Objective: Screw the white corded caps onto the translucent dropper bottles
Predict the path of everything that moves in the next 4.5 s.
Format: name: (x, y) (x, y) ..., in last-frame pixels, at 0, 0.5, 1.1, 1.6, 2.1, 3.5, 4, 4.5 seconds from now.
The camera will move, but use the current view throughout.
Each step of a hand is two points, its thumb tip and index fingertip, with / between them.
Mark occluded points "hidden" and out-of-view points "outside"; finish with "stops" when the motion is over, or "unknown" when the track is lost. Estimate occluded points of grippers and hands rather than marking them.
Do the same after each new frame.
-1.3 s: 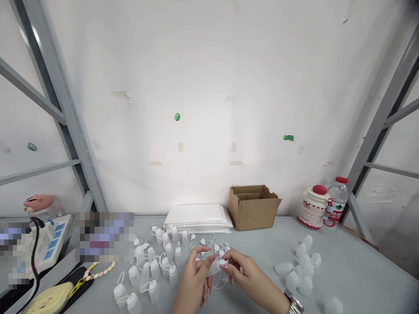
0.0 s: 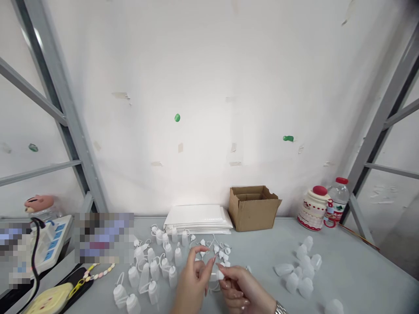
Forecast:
translucent dropper bottle: (213, 275) (202, 260) (211, 264) (213, 267) (211, 264) stops
white corded cap: (220, 274) (210, 251) (220, 254) (226, 268) (223, 258) stops
left hand: (214, 255)/(208, 254) (201, 241)/(206, 250) (211, 249)/(219, 249) (221, 275)/(223, 262) (219, 259)/(219, 259) (218, 258)/(220, 263) stops
right hand: (216, 264)/(226, 287) (224, 250)/(219, 253) (229, 252)/(229, 255) (236, 246)/(239, 254) (234, 245)/(234, 256) (235, 251)/(238, 262) (234, 251)/(237, 262) (231, 253)/(236, 264)

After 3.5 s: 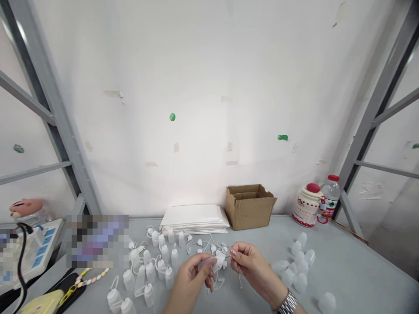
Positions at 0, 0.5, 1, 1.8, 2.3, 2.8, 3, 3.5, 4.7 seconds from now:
translucent dropper bottle: (208, 263) (208, 264) (208, 264) (208, 263) (207, 266) (210, 268) (210, 268) (212, 265) (239, 236)
white corded cap: (220, 256) (221, 257) (220, 257) (220, 258) (220, 262) (221, 263) (221, 265) (217, 256) (239, 230)
left hand: (215, 258)/(217, 262) (215, 258)/(216, 262) (214, 259)/(215, 261) (214, 259)/(215, 261) (215, 261)/(216, 266) (217, 262)/(219, 270) (218, 261)/(218, 270) (209, 252)/(213, 252) (211, 271)/(212, 270)
right hand: (231, 250)/(235, 260) (230, 250)/(234, 260) (228, 251)/(232, 262) (228, 251)/(232, 261) (224, 251)/(232, 262) (223, 253)/(231, 265) (222, 253)/(230, 268) (216, 261)/(215, 260) (240, 233)/(242, 228)

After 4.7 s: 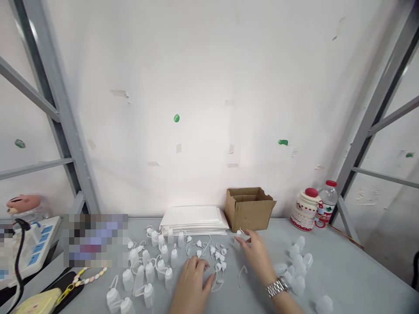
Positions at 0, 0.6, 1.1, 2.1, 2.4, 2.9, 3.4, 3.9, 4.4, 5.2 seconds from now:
translucent dropper bottle: (280, 268) (272, 263) (266, 259) (259, 234) stops
translucent dropper bottle: (287, 278) hidden hidden (252, 290) (233, 250) (218, 262) (219, 266) (223, 266) (219, 267) (219, 270)
thin white cap cord: hidden (211, 279) (208, 266) (207, 264) (205, 259) (208, 261) (211, 265) (208, 268) (207, 260) (206, 260)
left hand: (210, 273)/(211, 271) (205, 285)/(208, 283) (206, 259)/(203, 265) (213, 256)/(207, 259) (207, 252)/(208, 247) (210, 254)/(210, 247) (211, 255)/(213, 253) (212, 261)/(217, 252) (210, 257)/(216, 253) (211, 262)/(219, 258)
right hand: (239, 235)/(241, 231) (285, 270)/(278, 268) (262, 270)/(258, 260) (236, 283)/(235, 284) (224, 252)/(220, 241) (218, 264)/(212, 252) (216, 265)/(208, 262) (215, 269)/(210, 263) (212, 268)/(205, 272) (210, 274)/(207, 275)

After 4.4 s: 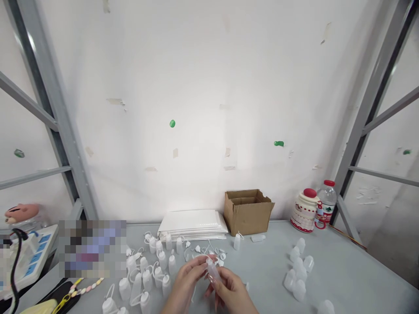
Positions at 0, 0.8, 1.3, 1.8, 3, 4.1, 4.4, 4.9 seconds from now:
translucent dropper bottle: (214, 273) (215, 276) (213, 278) (216, 277) (217, 279) (210, 279) (214, 277) (212, 282)
thin white cap cord: (205, 266) (204, 265) (202, 260) (203, 259) (207, 265) (197, 258) (200, 254) (208, 254)
left hand: (207, 262)/(214, 258) (209, 267)/(216, 263) (208, 268)/(218, 268) (207, 265)/(218, 257) (208, 267)/(222, 267) (203, 262)/(212, 257) (205, 265)/(215, 262) (211, 265)/(221, 272)
right hand: (210, 274)/(204, 278) (208, 280)/(206, 281) (207, 280)/(202, 286) (210, 280)/(209, 284) (218, 275)/(211, 296) (208, 286)/(204, 300) (207, 284)/(202, 288) (212, 278)/(211, 307)

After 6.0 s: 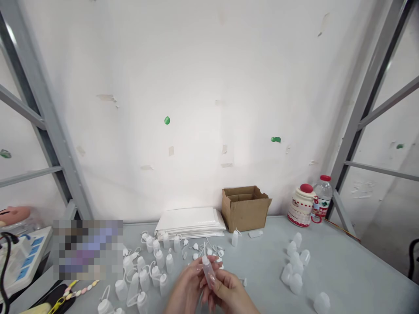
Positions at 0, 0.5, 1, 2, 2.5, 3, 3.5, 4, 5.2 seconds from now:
translucent dropper bottle: (209, 273) (209, 273) (210, 274) (209, 283) (211, 275) (210, 277) (213, 274) (212, 276) (201, 267)
thin white cap cord: (205, 248) (203, 250) (206, 248) (206, 250) (204, 244) (205, 246) (206, 244) (205, 246) (193, 242)
left hand: (202, 263)/(214, 258) (200, 262)/(213, 258) (204, 262)/(215, 256) (208, 262)/(212, 267) (197, 251)/(214, 250) (206, 260)/(216, 256) (206, 260)/(216, 252) (206, 260)/(217, 256) (201, 252)/(192, 246)
right hand: (210, 276)/(204, 288) (209, 275)/(205, 284) (212, 276)/(204, 290) (212, 280)/(205, 297) (217, 271)/(207, 290) (219, 272)/(209, 291) (220, 268)/(211, 290) (220, 270)/(213, 294) (226, 270)/(213, 271)

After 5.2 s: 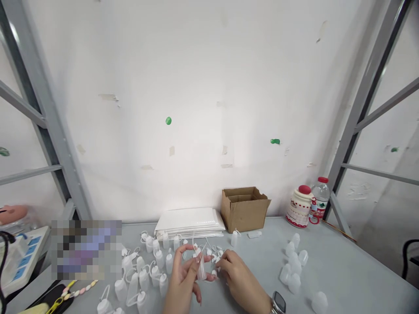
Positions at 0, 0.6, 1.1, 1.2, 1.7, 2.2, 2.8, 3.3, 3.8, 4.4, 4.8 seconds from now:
translucent dropper bottle: (201, 267) (201, 268) (204, 272) (206, 272) (218, 282) (217, 281) (215, 277) (214, 279) (212, 278) (213, 277) (210, 280)
thin white cap cord: (193, 242) (191, 243) (182, 259) (184, 259) (200, 270) (199, 272) (203, 274) hidden hidden (225, 278) (226, 278)
white pointed cap: (219, 263) (219, 263) (221, 265) (222, 261) (224, 255) (219, 267) (218, 268) (217, 272) stops
left hand: (202, 252)/(193, 246) (202, 253)/(194, 246) (203, 255)/(192, 258) (205, 257)/(194, 261) (219, 273)/(210, 276) (220, 275)/(209, 277) (211, 280)/(207, 280) (210, 279)/(210, 282) (209, 276)/(211, 279) (214, 276)/(213, 270) (216, 283)/(213, 275)
right hand: (226, 270)/(213, 271) (224, 268)/(212, 268) (227, 267)/(218, 267) (226, 262)/(220, 262) (224, 253)/(219, 254) (219, 267)/(215, 266) (215, 274)/(219, 268) (218, 271)/(218, 277) (221, 275)/(212, 277) (221, 273)/(213, 271) (219, 277)/(213, 274)

